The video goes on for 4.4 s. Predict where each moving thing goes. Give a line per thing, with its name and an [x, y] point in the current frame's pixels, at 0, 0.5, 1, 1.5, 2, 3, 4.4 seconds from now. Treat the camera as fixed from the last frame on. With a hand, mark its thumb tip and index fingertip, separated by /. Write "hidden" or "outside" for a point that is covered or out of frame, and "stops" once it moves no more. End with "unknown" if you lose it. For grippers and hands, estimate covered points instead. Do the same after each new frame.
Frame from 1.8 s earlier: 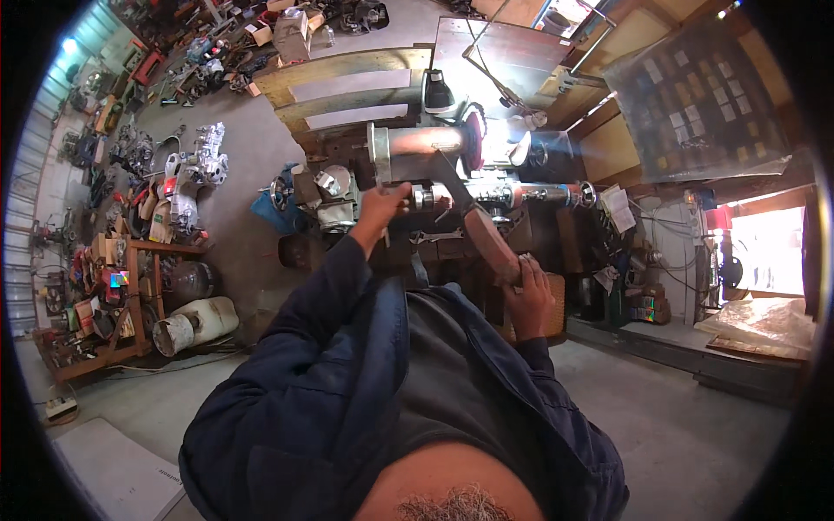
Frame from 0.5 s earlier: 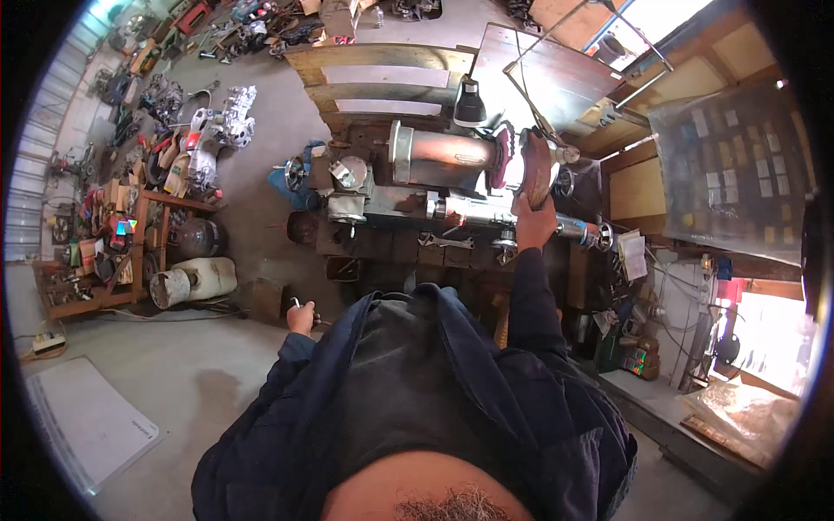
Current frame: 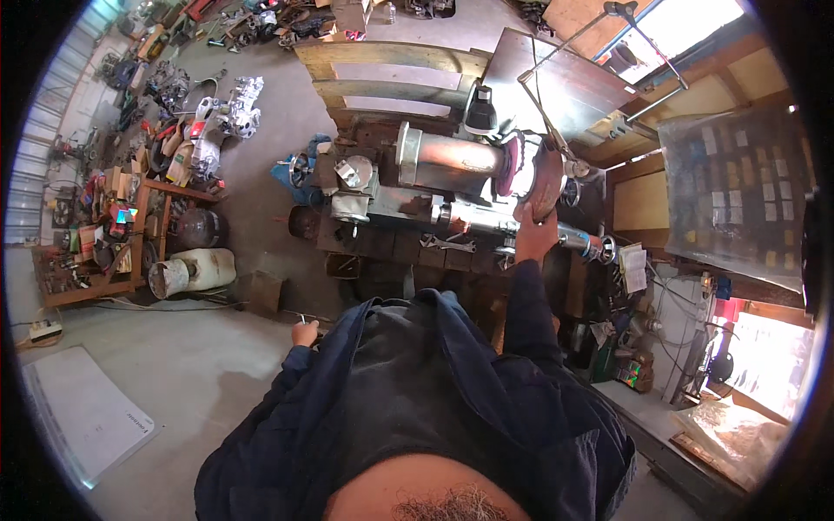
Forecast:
reddish-brown grinding wheel guard: [545, 180] [532, 156] [517, 155] [518, 163] [517, 168] [524, 171] [517, 167]
metal hex key: [317, 330] [313, 318] [310, 336] [323, 338] [357, 285] [505, 153] [502, 158]
left hand: [315, 320]/[308, 328] [317, 316]/[315, 326] [313, 336]/[316, 346] [327, 342]/[328, 345] [370, 291]/[365, 292] [502, 156]/[501, 151] [498, 161]/[499, 155]
right hand: [530, 204]/[549, 202] [523, 174]/[535, 176] [515, 166]/[530, 170] [513, 165]/[526, 165] [504, 193]/[516, 191] [514, 197]/[520, 187] [505, 188]/[522, 182]

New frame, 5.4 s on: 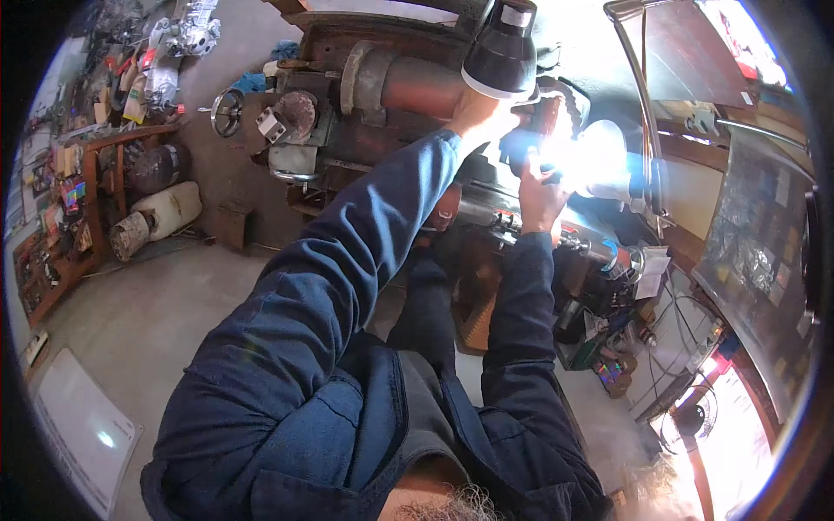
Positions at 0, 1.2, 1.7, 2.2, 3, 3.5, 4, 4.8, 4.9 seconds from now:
left hand: [520, 115]/[520, 94] [518, 117]/[521, 102] [518, 114]/[520, 96] [520, 116]/[523, 103] [518, 121]/[523, 107] [508, 116]/[511, 103] [485, 105]/[483, 98] [498, 104]/[504, 105] [493, 99]/[500, 100]
right hand: [530, 156]/[550, 157] [553, 163]/[547, 151] [564, 165]/[555, 154] [553, 164]/[552, 153] [524, 162]/[546, 155] [519, 151]/[542, 151] [514, 153]/[528, 154] [516, 148]/[522, 153] [520, 147]/[521, 151]

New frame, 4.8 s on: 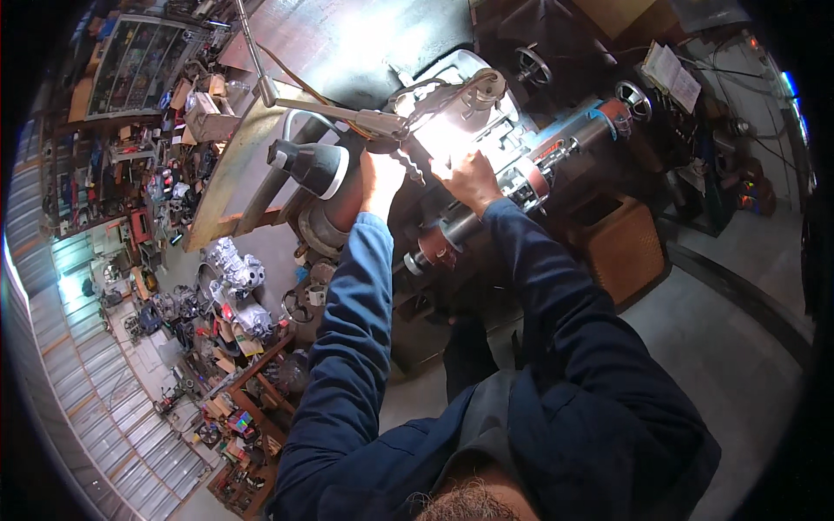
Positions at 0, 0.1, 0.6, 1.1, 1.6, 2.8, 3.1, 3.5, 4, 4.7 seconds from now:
reddish-brown grinding wheel guard: [431, 139] [427, 139] [426, 143] [428, 143] [435, 144] [434, 132] [432, 125] [412, 126] [417, 132] [435, 113]
metal hex key: hidden hidden hidden hidden [375, 177] [447, 162] [423, 139] [444, 103] [441, 104] [436, 105]
left hand: [398, 150]/[400, 146] [393, 151]/[396, 147] [393, 144]/[390, 147] [396, 147]/[394, 145] [381, 175]/[382, 186] [396, 141]/[388, 137] [406, 134]/[387, 134] [391, 130]/[375, 120] [385, 127]/[367, 120] [401, 116]/[384, 109]
right hand: [431, 162]/[441, 158] [432, 159]/[439, 158] [427, 162]/[439, 155] [427, 159]/[440, 150] [429, 163]/[442, 151] [429, 164]/[431, 151] [397, 132]/[402, 121] [434, 119]/[442, 113] [413, 118]/[422, 109] [421, 113]/[425, 102]

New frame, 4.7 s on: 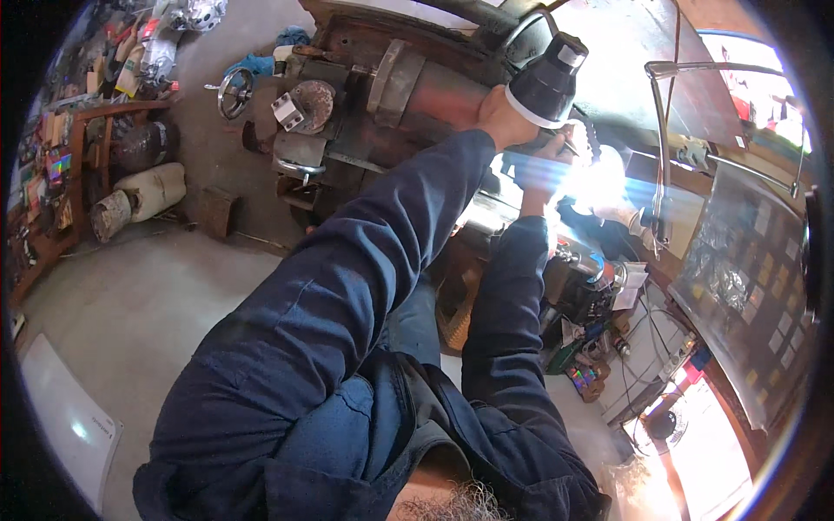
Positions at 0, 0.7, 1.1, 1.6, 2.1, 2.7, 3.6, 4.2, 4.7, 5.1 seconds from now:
reddish-brown grinding wheel guard: [568, 151] [558, 154] [555, 153] [561, 156] [562, 153] [558, 151] [554, 147] [550, 149] [550, 157] [549, 159]
metal hex key: [569, 146] [549, 229] [618, 173] [582, 199] [567, 202] [558, 199] [551, 194] hidden hidden hidden
left hand: [555, 120]/[549, 96] [540, 109]/[538, 92] [544, 106]/[541, 92] [525, 125]/[523, 119] [539, 136]/[540, 125] [535, 140]/[539, 132] [533, 130]/[539, 126] [512, 121]/[514, 112] [503, 95]/[504, 99] [503, 109]/[503, 107]
right hand: [560, 136]/[563, 131] [531, 214]/[531, 205] [593, 165]/[579, 167] [550, 167]/[571, 173] [543, 177]/[552, 173] [539, 171]/[558, 167] [554, 174]/[560, 169] [534, 157]/[543, 169] stops

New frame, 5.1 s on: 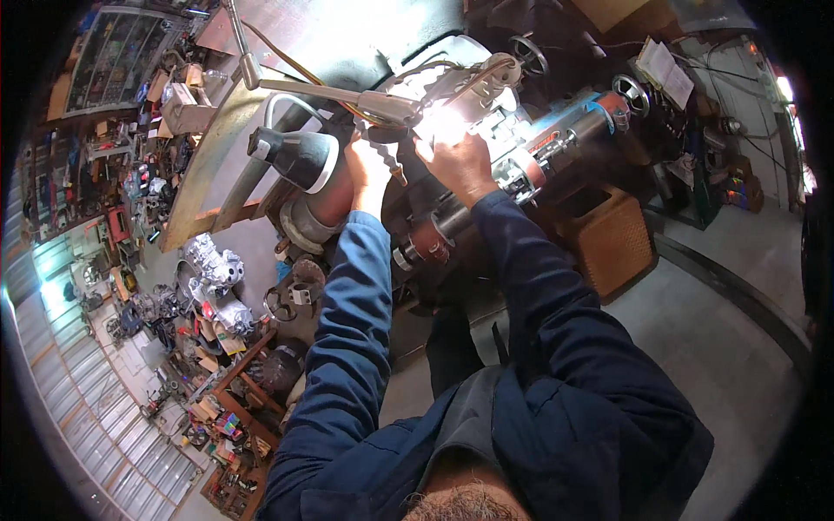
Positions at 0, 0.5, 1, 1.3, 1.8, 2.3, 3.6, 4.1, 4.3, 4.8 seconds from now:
left hand: [382, 136]/[382, 132] [363, 122]/[372, 134] [375, 138]/[379, 136] [383, 138]/[381, 135] [394, 135]/[383, 129] [392, 135]/[385, 130] [392, 135]/[386, 128] [384, 134]/[384, 126] [378, 126]/[386, 123] [403, 129]/[398, 117]
right hand: [417, 140]/[431, 132] [415, 137]/[429, 132] [410, 138]/[430, 134] [414, 138]/[434, 137] [412, 135]/[439, 127] [416, 137]/[436, 134] [415, 136]/[436, 120] [411, 130]/[430, 116] [419, 137]/[435, 125] [463, 142]/[458, 125]

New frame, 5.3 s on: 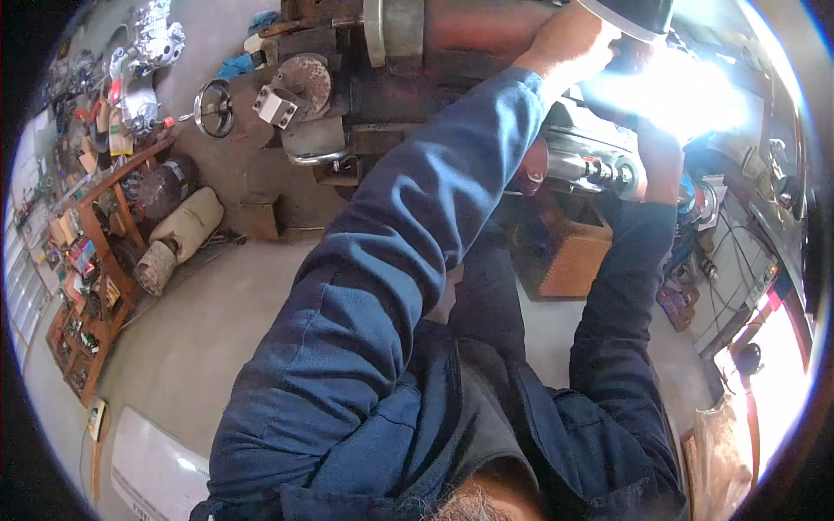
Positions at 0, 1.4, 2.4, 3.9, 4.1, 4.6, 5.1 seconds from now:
reddish-brown grinding wheel guard: [645, 72] [623, 80] [626, 85] [616, 73] stops
left hand: [613, 46]/[613, 30] [592, 50]/[595, 35] [551, 42]/[550, 33] [544, 12]/[538, 10] [555, 23]/[547, 12] [548, 28]/[537, 9] [557, 28]/[543, 11]
right hand: [641, 119]/[641, 112] [619, 114]/[621, 90] [611, 87]/[625, 104] [608, 84]/[618, 85] stops

